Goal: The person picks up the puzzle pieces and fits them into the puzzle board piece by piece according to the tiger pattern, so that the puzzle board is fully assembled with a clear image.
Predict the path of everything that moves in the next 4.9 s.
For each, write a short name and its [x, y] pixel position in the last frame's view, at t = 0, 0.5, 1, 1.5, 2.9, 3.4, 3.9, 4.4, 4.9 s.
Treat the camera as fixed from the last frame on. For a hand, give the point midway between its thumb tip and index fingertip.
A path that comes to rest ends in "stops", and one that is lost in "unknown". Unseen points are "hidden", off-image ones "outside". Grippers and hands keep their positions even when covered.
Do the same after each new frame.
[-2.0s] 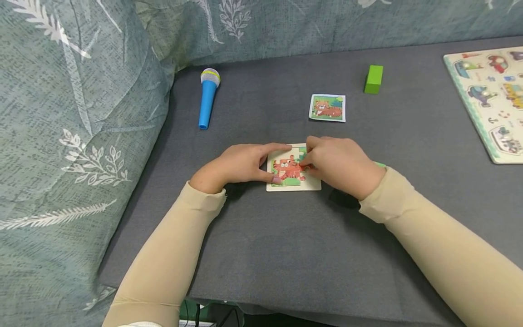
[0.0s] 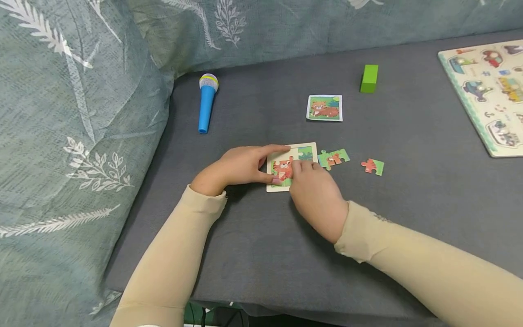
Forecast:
green corner jigsaw piece with tiger ear: [340, 156] [340, 157] [341, 158] [333, 150] [279, 153] stops
orange and green corner jigsaw piece: [373, 166] [373, 166] [373, 166] [373, 166] [373, 166] [373, 166] [368, 165] [363, 163] [305, 166]

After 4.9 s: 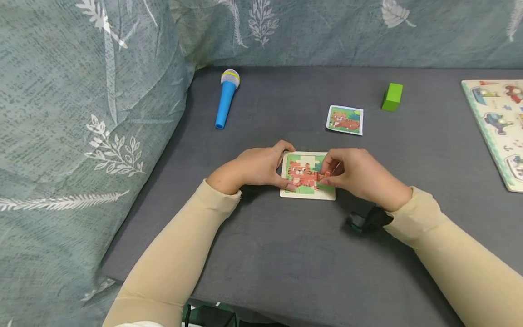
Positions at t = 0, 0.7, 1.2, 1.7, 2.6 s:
right hand: [313, 180] [308, 189] [329, 167] [331, 169] [339, 169]

